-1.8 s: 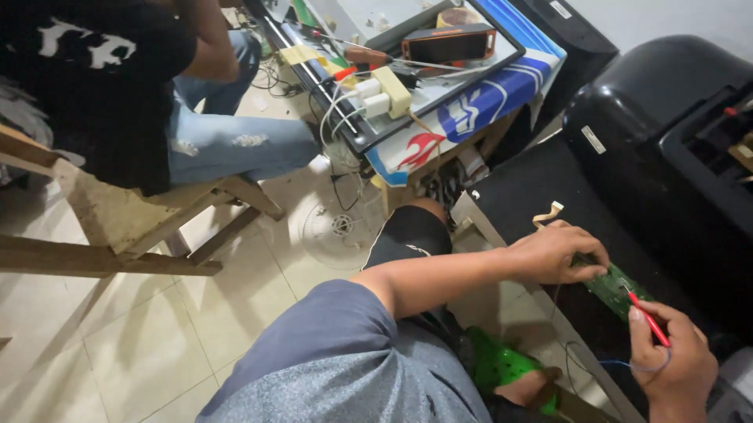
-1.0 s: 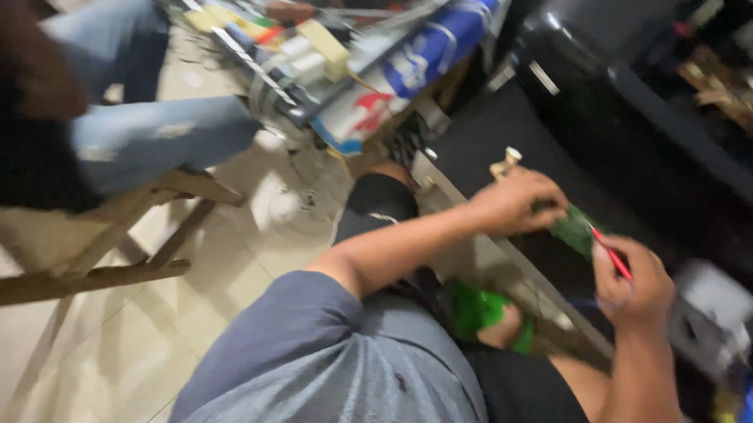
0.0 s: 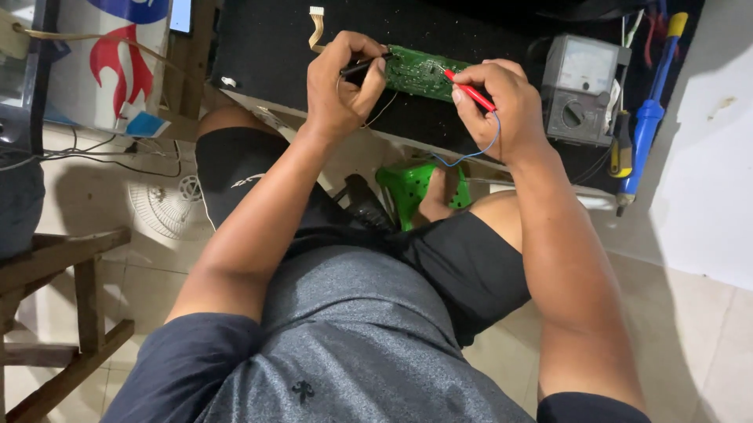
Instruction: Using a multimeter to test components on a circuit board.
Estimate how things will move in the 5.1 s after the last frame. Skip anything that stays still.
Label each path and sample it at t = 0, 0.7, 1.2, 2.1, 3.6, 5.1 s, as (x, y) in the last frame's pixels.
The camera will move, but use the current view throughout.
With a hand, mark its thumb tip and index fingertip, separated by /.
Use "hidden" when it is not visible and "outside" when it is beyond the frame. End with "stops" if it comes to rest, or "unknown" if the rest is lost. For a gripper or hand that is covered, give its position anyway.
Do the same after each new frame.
green and brown circuit board with knob and ribbon cable: (426, 74) (431, 76) (431, 75) (436, 75) (443, 76) (445, 77)
red multimeter probe: (471, 92) (456, 88) (451, 89) (452, 90) (460, 96) (460, 99)
black multimeter probe: (359, 67) (370, 74) (371, 74) (372, 71) (377, 79) (376, 79)
left hand: (377, 60)/(376, 57) (388, 68)/(389, 67) (388, 71)/(388, 67) (388, 70)/(391, 62) (395, 82)/(395, 73) (392, 82)/(394, 74)
right hand: (461, 95)/(459, 83) (446, 91)/(448, 78) (442, 90)/(438, 79) (439, 93)/(436, 80) (446, 96)/(443, 89) (448, 99)/(443, 94)

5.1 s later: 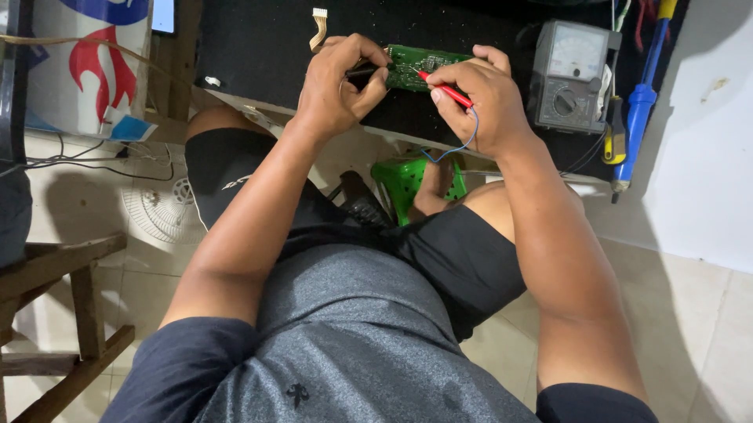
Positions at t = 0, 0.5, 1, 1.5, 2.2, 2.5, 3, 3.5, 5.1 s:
green and brown circuit board with knob and ribbon cable: (432, 68) (432, 68) (432, 67) (429, 66) (413, 60) (413, 65) (418, 65) (417, 62) (434, 76)
red multimeter probe: (448, 90) (449, 89) (448, 90) (448, 90) (452, 84) (450, 78) (451, 82) (448, 85) (515, 96)
left hand: (378, 76)/(379, 68) (380, 76)/(381, 69) (380, 75)/(381, 67) (380, 73)/(379, 65) (381, 72)/(386, 67) (381, 66)/(382, 58) (386, 63)/(390, 53) (383, 60)/(386, 47) (379, 71)/(377, 62)
right hand: (435, 91)/(431, 86) (436, 89)/(432, 84) (436, 90)/(432, 84) (436, 91)/(431, 83) (439, 82)/(433, 65) (437, 78)/(432, 64) (437, 86)/(433, 70) (437, 90)/(431, 72) (498, 82)/(515, 107)

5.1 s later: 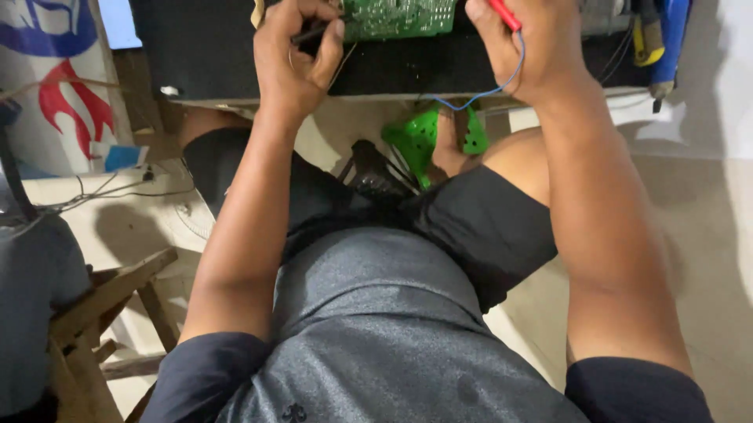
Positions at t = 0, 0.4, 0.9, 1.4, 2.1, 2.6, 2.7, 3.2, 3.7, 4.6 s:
green and brown circuit board with knob and ribbon cable: (400, 16) (394, 6) outside outside (370, 10) (375, 14) (374, 11) (375, 22) (377, 25) (381, 32)
red multimeter probe: (504, 13) outside outside (436, 21) (435, 25) (420, 15) (418, 19) (421, 28) (420, 29) (418, 34)
black multimeter probe: (312, 33) (309, 29) (288, 32) (289, 36) (297, 39) (310, 45) (308, 46) (312, 46) (310, 49) (317, 52)
left hand: (336, 30)/(331, 20) (334, 29)/(328, 10) (308, 22)/(306, 10) (312, 24)/(310, 10) (322, 30)/(319, 16) (334, 33)/(329, 25) (331, 35)/(328, 24) (334, 37)/(331, 28) (336, 45)/(335, 35) (344, 45)/(343, 38)
right hand: (478, 1)/(507, 27) (449, 8)/outside outside (445, 5)/(418, 1) (419, 27)/(417, 12) (413, 33)/(404, 2) (427, 18)/(398, 5) (409, 38)/(402, 14) (419, 36)/(401, 15) (409, 50)/(399, 19)

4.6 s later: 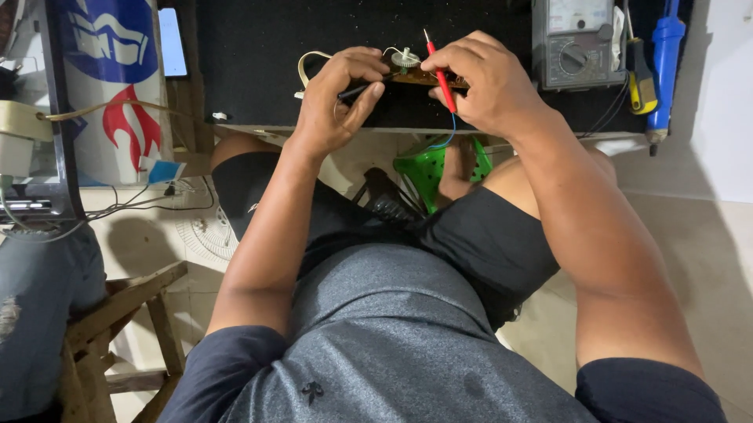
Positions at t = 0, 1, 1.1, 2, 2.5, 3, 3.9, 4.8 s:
red multimeter probe: (441, 78) (438, 80) (437, 79) (451, 93) (442, 90) stops
right hand: (432, 90)/(426, 65) (426, 96)/(425, 67) (424, 101)/(424, 67) (435, 96)/(428, 89) (426, 92)/(420, 85) stops

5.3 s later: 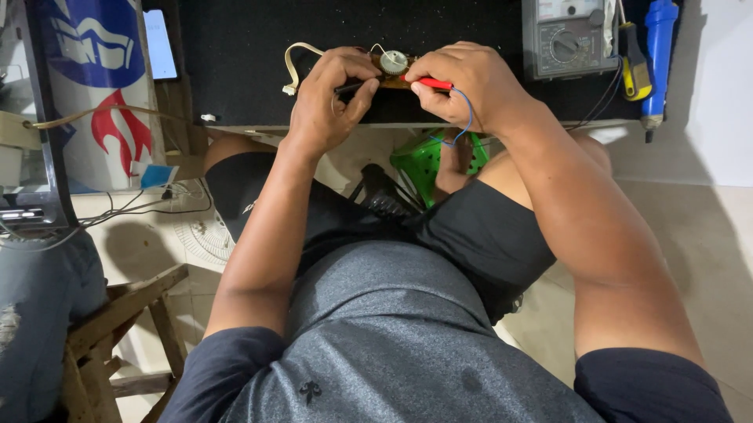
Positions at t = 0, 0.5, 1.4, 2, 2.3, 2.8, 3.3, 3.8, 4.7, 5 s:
red multimeter probe: (432, 82) (433, 82) (452, 60) (439, 59) (439, 60) (436, 54) (425, 54) (434, 57) (429, 61) (452, 42)
black multimeter probe: (349, 87) (350, 86) (345, 83) (343, 85) (332, 84) (336, 81) (337, 82) (332, 80) (332, 81) (319, 79)
left hand: (373, 81)/(370, 78) (374, 81)/(371, 78) (370, 77)/(368, 74) (368, 78)/(367, 74) (357, 74)/(354, 74) (362, 72)/(361, 66) (364, 73)/(363, 67) (358, 70)/(359, 63) (359, 73)/(359, 69) (333, 72)/(345, 59)
right hand: (419, 81)/(414, 80) (418, 82)/(413, 78) (439, 61)/(430, 58) (424, 95)/(424, 52) (422, 103)/(424, 56) (412, 68)/(413, 56) (408, 78)/(415, 66) (425, 71)/(428, 72) (415, 79)/(413, 73) (431, 46)/(432, 42)

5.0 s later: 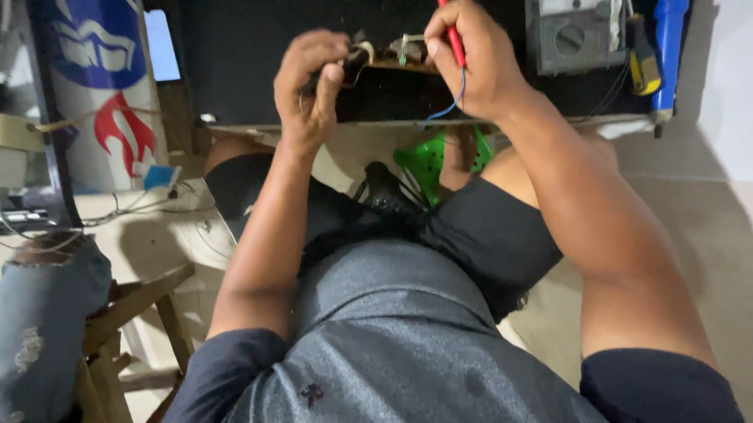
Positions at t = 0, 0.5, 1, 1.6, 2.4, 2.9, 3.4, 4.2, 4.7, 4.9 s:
green and brown circuit board with knob and ribbon cable: (398, 60) (399, 56) (400, 63) (403, 69) (399, 72) (405, 76) (404, 87) (404, 93) (414, 72) (419, 70)
red multimeter probe: (454, 38) (453, 34) (443, 40) (450, 37) (423, 84) (436, 43) (427, 57) (419, 58) (440, 43) (447, 40)
black multimeter probe: (318, 78) (332, 73) (345, 83) (351, 90) (355, 96) (359, 99) (366, 110) (353, 100) (332, 102) (331, 94)
left hand: (332, 70)/(344, 57) (366, 66)/(359, 44) (373, 63)/(372, 55) (374, 66)/(376, 63) (377, 72)/(391, 55) (372, 75)/(379, 80) (380, 96)/(394, 89) (373, 79)/(384, 76) (352, 74)/(361, 70) (347, 58)/(357, 53)
right hand: (432, 42)/(434, 38) (434, 40)/(433, 38) (424, 59)/(427, 51) (424, 54)/(431, 43) (429, 101)/(407, 93) (409, 92)/(421, 49) (416, 113)/(415, 60) (419, 118)/(413, 71) (423, 102)/(427, 47) (426, 103)/(431, 47)

